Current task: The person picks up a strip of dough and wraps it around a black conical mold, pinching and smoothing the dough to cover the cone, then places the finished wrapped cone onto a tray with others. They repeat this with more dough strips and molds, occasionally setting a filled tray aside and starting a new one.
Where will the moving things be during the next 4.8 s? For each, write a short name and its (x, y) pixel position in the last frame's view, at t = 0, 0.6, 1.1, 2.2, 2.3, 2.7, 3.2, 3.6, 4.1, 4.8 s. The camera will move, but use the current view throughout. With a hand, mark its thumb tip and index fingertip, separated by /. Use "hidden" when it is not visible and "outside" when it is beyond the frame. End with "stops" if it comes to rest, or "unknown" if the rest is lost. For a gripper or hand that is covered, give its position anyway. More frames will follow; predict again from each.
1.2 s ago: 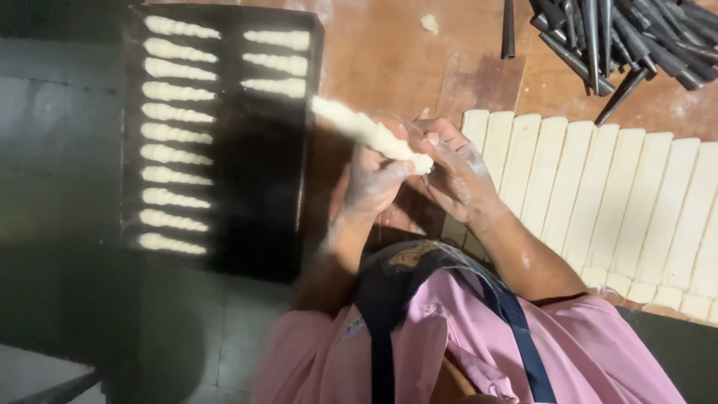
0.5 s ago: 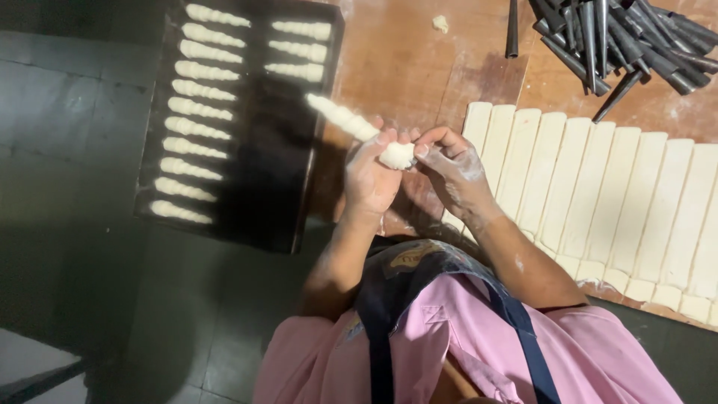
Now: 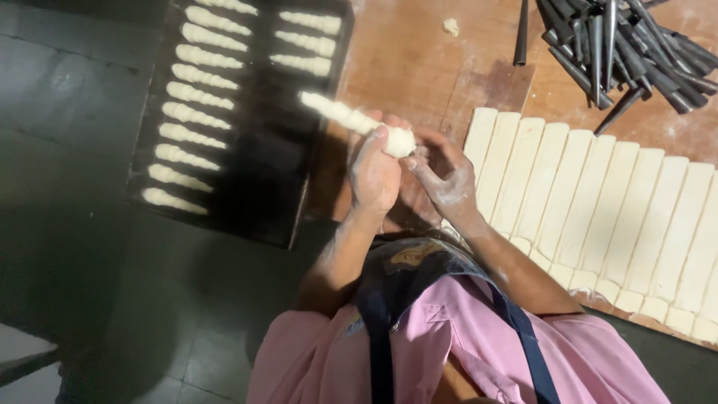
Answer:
dough-wrapped cone: (359, 122) (286, 141) (245, 123) (291, 85) stops
black conical mold: (522, 34) (522, 34) (522, 34) (552, 56) (498, 77) (399, 153) (456, 184) (402, 184) (378, 159) (381, 159)
long dough strip: (472, 155) (472, 155) (472, 155) (472, 155) (472, 155) (472, 155) (486, 191) (461, 154) (415, 152) (417, 152)
left hand: (383, 135)/(377, 115) (298, 133)/(275, 109) (267, 125)/(256, 117) (318, 126)/(314, 114) (386, 135)/(376, 116) (419, 161)/(417, 156) (464, 205)/(467, 177) (417, 198)/(421, 191) (399, 172)/(399, 165) (409, 176)/(398, 167)
right hand: (409, 158)/(414, 138) (375, 162)/(373, 157) (335, 138)/(334, 124) (540, 82)/(555, 74) (496, 117)/(498, 113) (501, 138)/(501, 113) (494, 174)/(502, 166) (526, 118)/(528, 111) (404, 176)/(412, 156) (404, 174)/(400, 166)

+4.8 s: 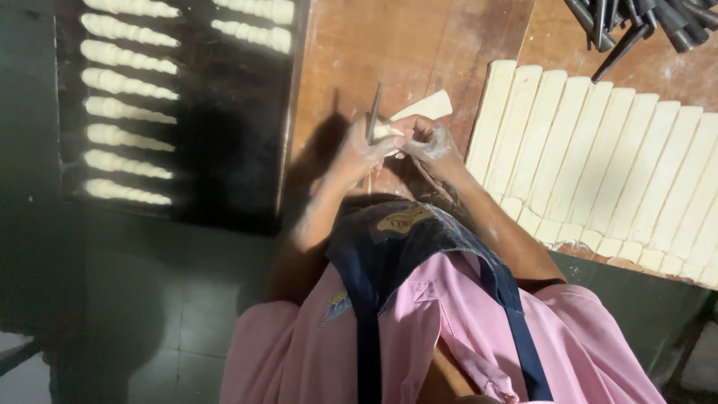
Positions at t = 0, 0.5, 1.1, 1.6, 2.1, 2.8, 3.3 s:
black conical mold: (372, 123) (315, 100) (389, 119) (374, 113) (378, 140) (414, 145) (460, 159)
long dough strip: (411, 114) (461, 105) (494, 146) (519, 148) (518, 153) (535, 159) (495, 100)
left hand: (402, 141)/(390, 132) (340, 120)/(325, 110) (395, 137)/(391, 130) (373, 131)/(367, 119) (394, 131)/(381, 122) (408, 151)/(388, 145) (444, 156)/(453, 159)
right hand: (396, 138)/(392, 129) (603, 92)/(607, 87) (548, 136)/(544, 110) (408, 138)/(404, 133) (402, 128)/(402, 124) (431, 115)/(437, 111) (467, 127)/(459, 92)

